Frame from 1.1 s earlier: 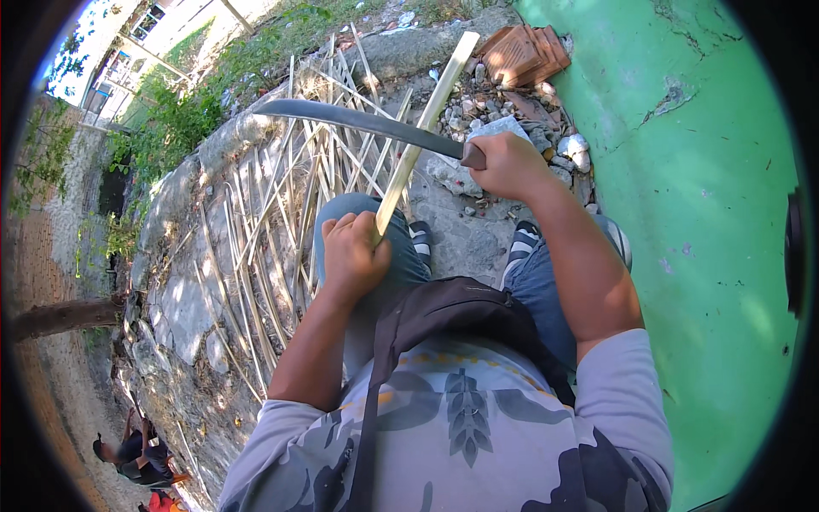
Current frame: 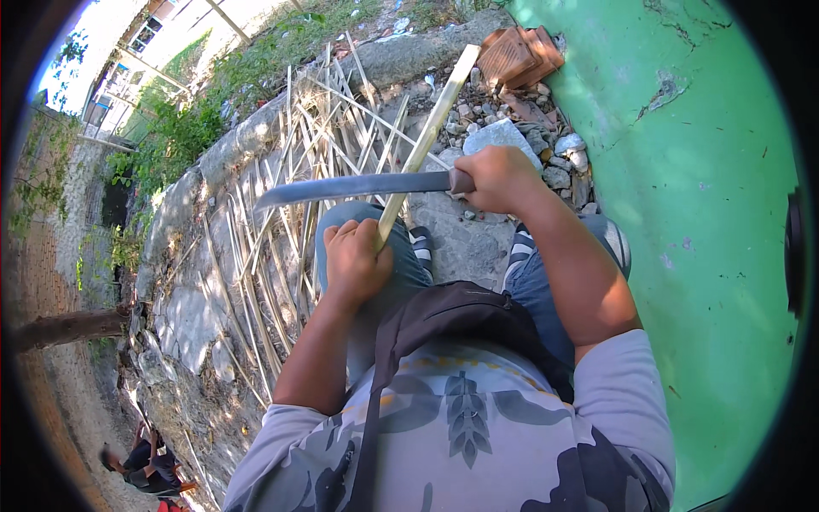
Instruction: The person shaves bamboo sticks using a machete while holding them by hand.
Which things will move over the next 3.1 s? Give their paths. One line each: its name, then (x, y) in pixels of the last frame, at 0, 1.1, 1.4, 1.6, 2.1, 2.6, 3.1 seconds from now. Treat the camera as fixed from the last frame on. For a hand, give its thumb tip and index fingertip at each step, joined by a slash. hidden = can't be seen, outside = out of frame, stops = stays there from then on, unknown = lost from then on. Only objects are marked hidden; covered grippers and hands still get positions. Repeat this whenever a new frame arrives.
curved steel machete: (367, 184) (394, 112) (389, 136) (393, 110) (404, 96) (415, 86) (432, 100)
right hand: (474, 186)/(474, 176) (486, 161)/(488, 155) (488, 172)/(488, 164) (486, 165)/(487, 158) (495, 156)/(496, 151) (502, 154)/(507, 143) (513, 149)/(528, 123)

